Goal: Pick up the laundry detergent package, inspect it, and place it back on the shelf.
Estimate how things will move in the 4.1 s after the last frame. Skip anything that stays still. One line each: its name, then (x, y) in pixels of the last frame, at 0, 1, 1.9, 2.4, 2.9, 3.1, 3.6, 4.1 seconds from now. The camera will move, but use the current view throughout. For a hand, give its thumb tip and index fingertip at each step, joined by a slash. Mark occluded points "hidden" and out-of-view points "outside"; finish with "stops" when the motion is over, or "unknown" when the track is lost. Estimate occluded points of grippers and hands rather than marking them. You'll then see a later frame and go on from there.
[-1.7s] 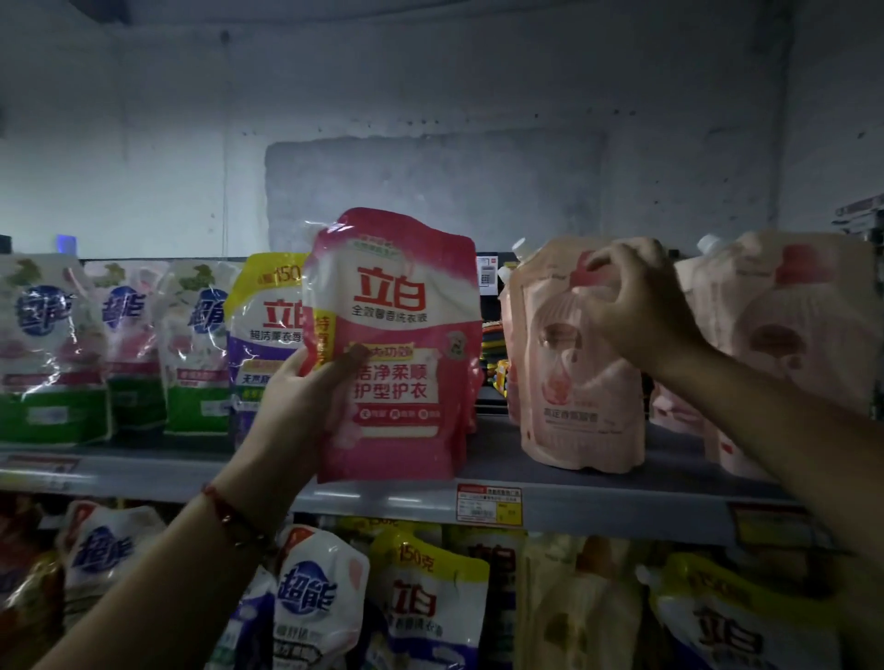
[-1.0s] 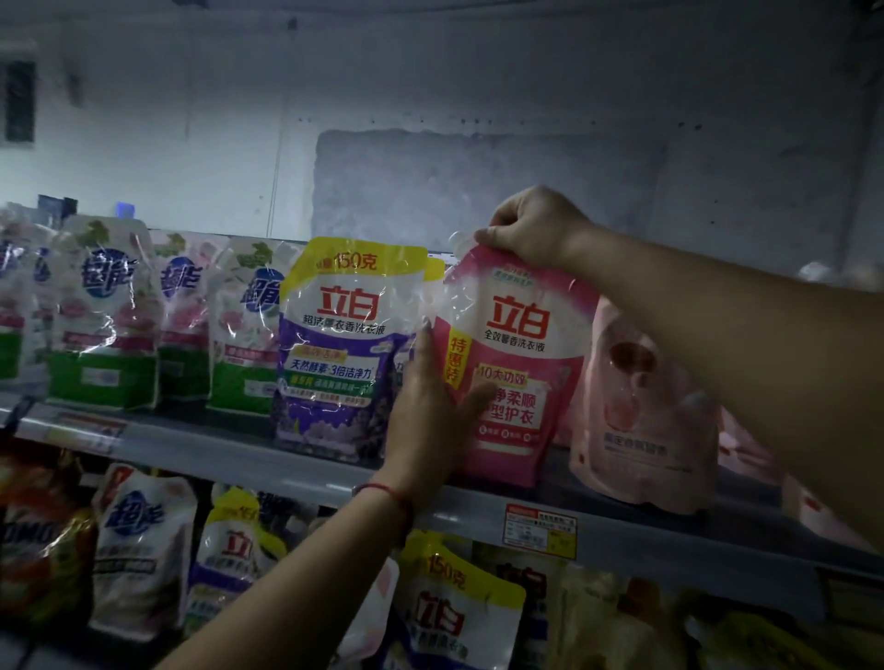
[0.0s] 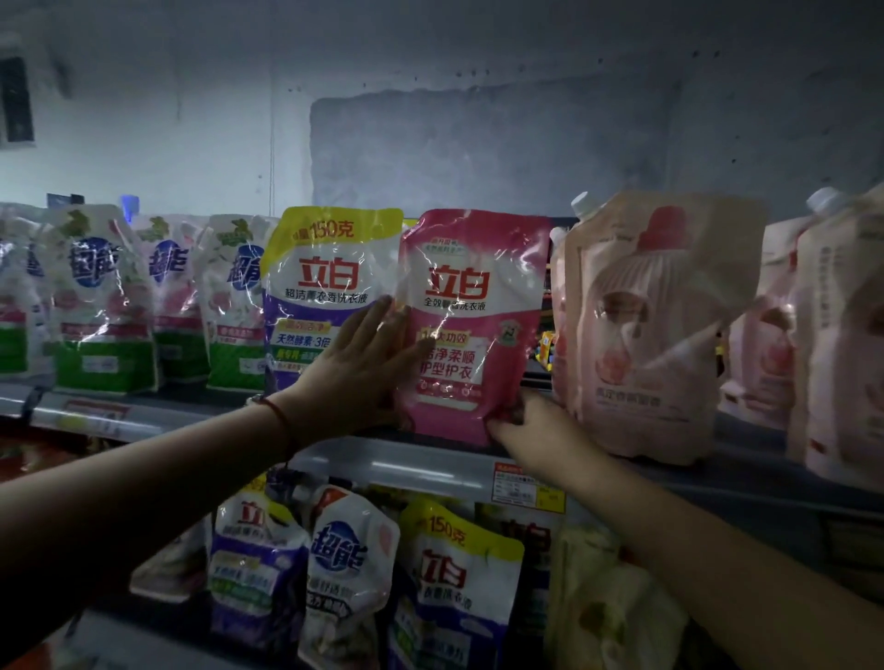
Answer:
bright pink Liby detergent pouch: (467, 326) (464, 326) (501, 327) stops
left hand: (417, 418)/(426, 340) (458, 220)/(442, 230) (643, 246)/(635, 177) (617, 192)/(608, 206) (621, 191)/(626, 194) (665, 284)/(671, 206) (655, 417)/(646, 293) (662, 443)/(691, 341)
right hand: (476, 413)/(487, 399) (521, 420)/(514, 415) (664, 406)/(677, 350) (701, 395)/(701, 389) (723, 391)/(725, 385) (683, 392)/(699, 335) (659, 436)/(647, 357) (817, 441)/(831, 354)

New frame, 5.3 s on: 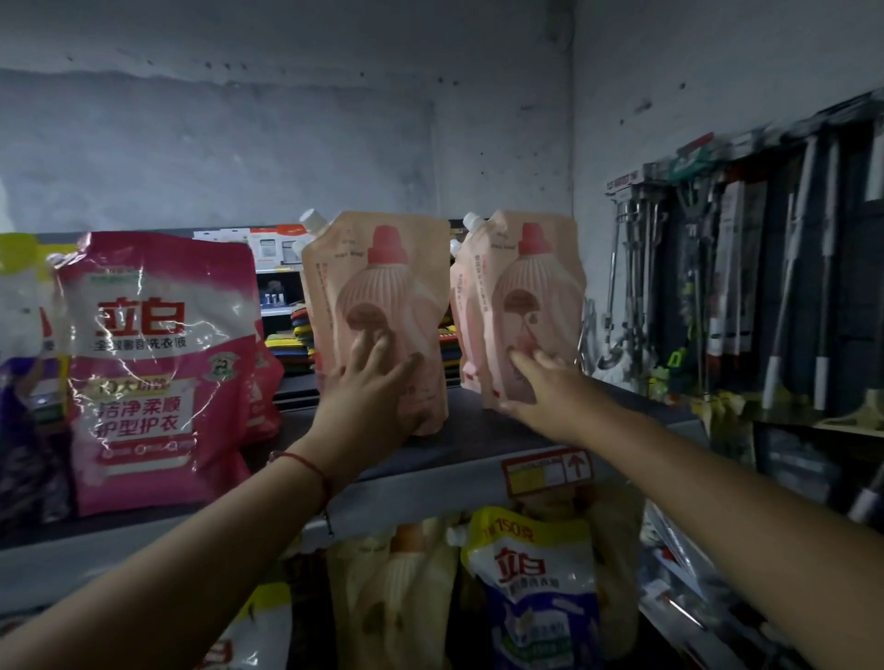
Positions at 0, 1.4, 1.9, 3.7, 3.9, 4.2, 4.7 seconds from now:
pale peach spouted detergent pouch: (380, 325) (398, 398) stops
purple and yellow Liby detergent pouch: (532, 597) (529, 594) (548, 653) hidden hidden hidden hidden
left hand: (425, 416)/(419, 346) outside outside unknown
right hand: (497, 400)/(511, 340) (590, 622)/(593, 642) (617, 617)/(618, 639) unknown

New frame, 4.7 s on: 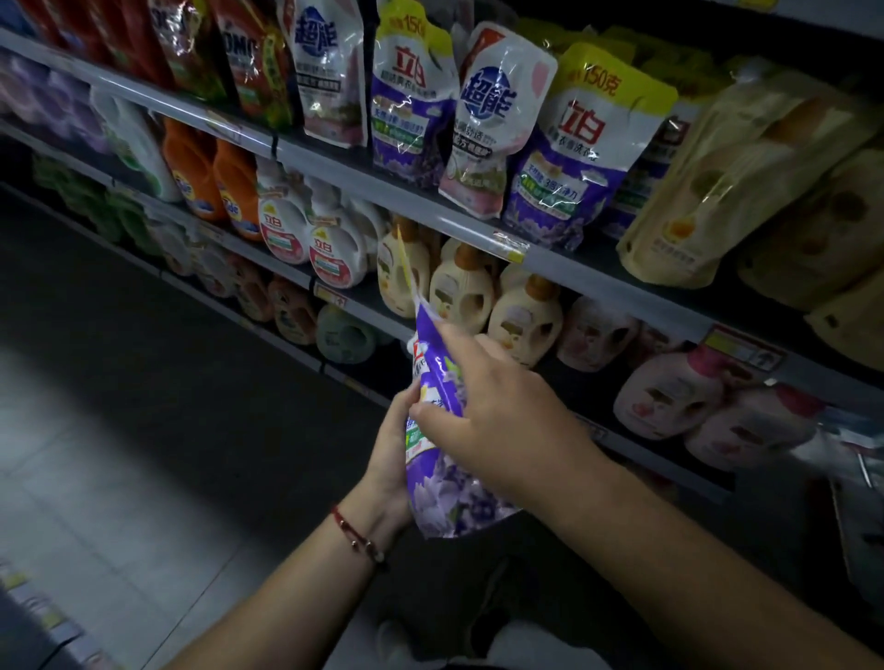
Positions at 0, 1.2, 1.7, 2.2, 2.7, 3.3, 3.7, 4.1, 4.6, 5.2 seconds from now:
purple and yellow Liby detergent pouch: (445, 407) (591, 284) (574, 282) (594, 269) (650, 266) (706, 206) (690, 209) (667, 208) (680, 198) (684, 199)
pale yellow spouted detergent pouch: hidden (744, 188) (724, 193) (806, 228) outside outside outside outside outside (882, 217)
left hand: (430, 382)/(475, 401) (597, 265)/(603, 261) (588, 265)/(578, 257) (603, 249)/(599, 240) (644, 241)/(643, 238) (678, 157)/(668, 165) (665, 139)/(657, 174) (648, 137)/(647, 157) (639, 139)/(635, 148) (703, 267)/(724, 215)
right hand: (412, 389)/(428, 302) (691, 286)/(705, 260) (731, 225)/(723, 232) (806, 269)/(800, 293) (766, 254)/(752, 255) (817, 169)/(797, 186) (794, 160)/(775, 201) (708, 152)/(719, 114) (726, 105)/(737, 102) (741, 266)/(784, 205)

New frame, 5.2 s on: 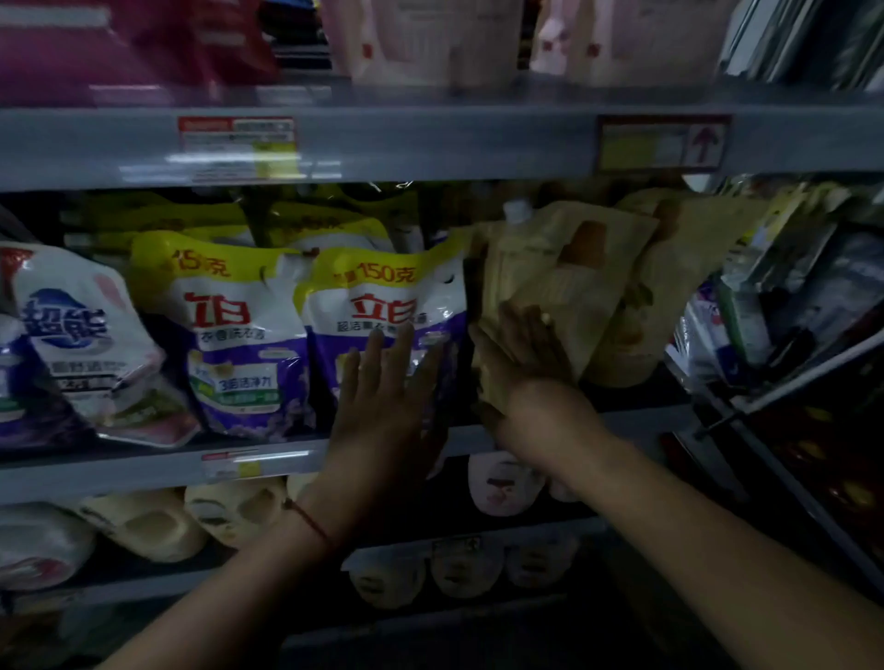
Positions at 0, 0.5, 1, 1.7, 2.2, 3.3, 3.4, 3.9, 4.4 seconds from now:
pale yellow spouted detergent pouch: (555, 297) (546, 299) (555, 296) (557, 307) (537, 304) (523, 321) stops
left hand: (441, 416)/(429, 349) (561, 400)/(563, 335) (626, 297)/(631, 233) (599, 238)/(597, 202) (573, 391)/(581, 329) (523, 479)/(462, 425) (500, 507)/(431, 447) outside/(49, 591) outside
right hand: (474, 397)/(474, 320) (637, 405)/(647, 336) (572, 374)/(571, 384) (583, 370)/(588, 382) (638, 407)/(632, 338) (582, 473)/(560, 381) (556, 500)/(529, 403) outside/(213, 521) (58, 560)/(102, 465)

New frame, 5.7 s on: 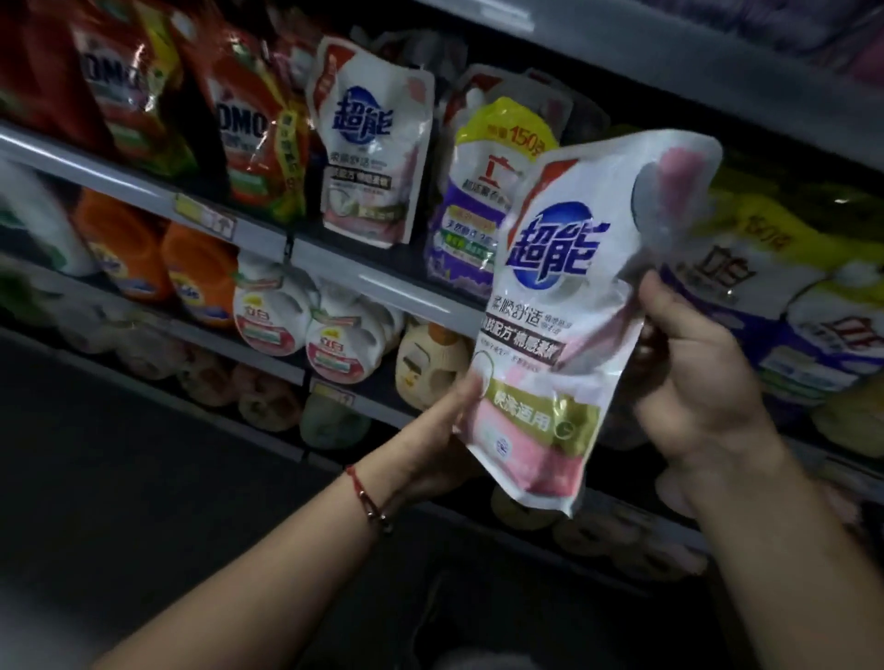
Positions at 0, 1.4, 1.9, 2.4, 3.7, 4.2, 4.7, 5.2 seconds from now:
white and pink Chaoneng detergent pouch: (573, 318) (338, 450) (311, 463) (304, 452) (364, 300) (400, 295) (429, 289) (379, 285)
purple and yellow Liby detergent pouch: (483, 196) (483, 196) (483, 196) (483, 196) (499, 206) (560, 229) (606, 243) (606, 243)
left hand: (496, 373)/(524, 393) (325, 487)/(288, 468) (297, 483)/(331, 502) (296, 459)/(335, 473) (361, 306)/(344, 279) (400, 299)/(381, 273) (420, 296)/(412, 269) (355, 268)/(357, 262)
right hand: (638, 277)/(591, 260) (343, 465)/(323, 468) (228, 542)/(306, 437) (260, 534)/(296, 411) (541, 225)/(536, 227) (613, 250)/(604, 264) (621, 302)/(627, 295) (446, 251)/(438, 261)

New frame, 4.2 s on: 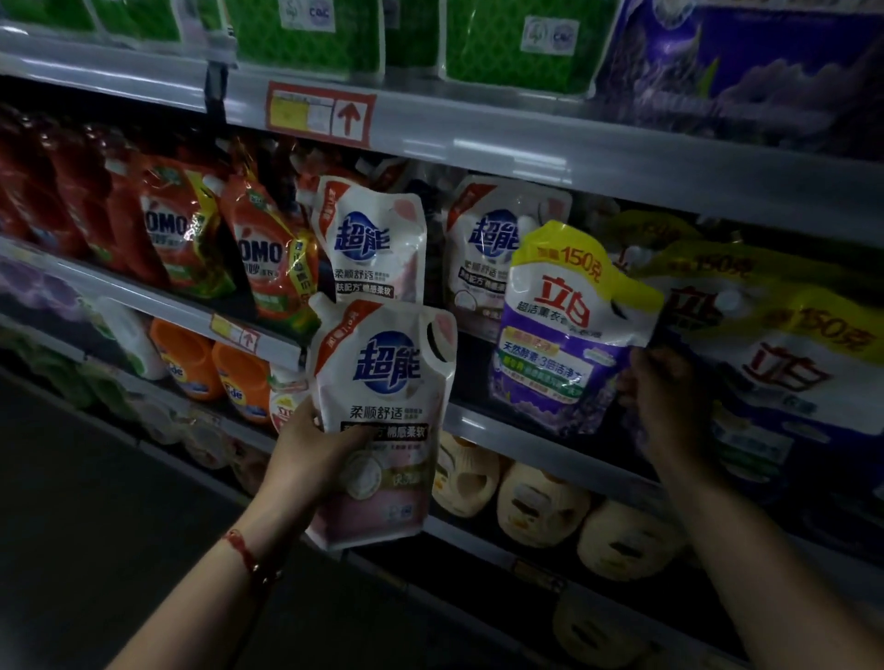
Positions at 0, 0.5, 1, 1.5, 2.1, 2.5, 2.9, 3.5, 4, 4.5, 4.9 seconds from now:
white and pink Chaoneng detergent pouch: (380, 421) (411, 413) (352, 412) (376, 376) (479, 300) (477, 304) (477, 301) (484, 295) stops
purple and yellow Liby detergent pouch: (566, 332) (621, 346) (621, 346) (621, 346) (621, 346) (621, 346) (621, 346) (621, 346) (618, 344) (607, 348) (594, 345)
left hand: (379, 427)/(364, 395) (402, 421)/(395, 391) (328, 398)/(337, 388) (330, 363)/(347, 381) (423, 269)/(427, 288) (421, 275)/(427, 277) (439, 341)/(451, 297) (446, 377)/(462, 335) (542, 397)/(549, 352) (560, 396)/(566, 357) (537, 373)/(545, 376)
right hand: (634, 351)/(624, 369) (644, 420)/(649, 413) (428, 371)/(422, 381) (463, 361)/(456, 368) (543, 290)/(527, 305) (542, 304)/(533, 301) (493, 335)/(529, 301) (444, 411)/(475, 365) (562, 417)/(636, 394) (585, 411)/(614, 376) (668, 332)/(728, 291)

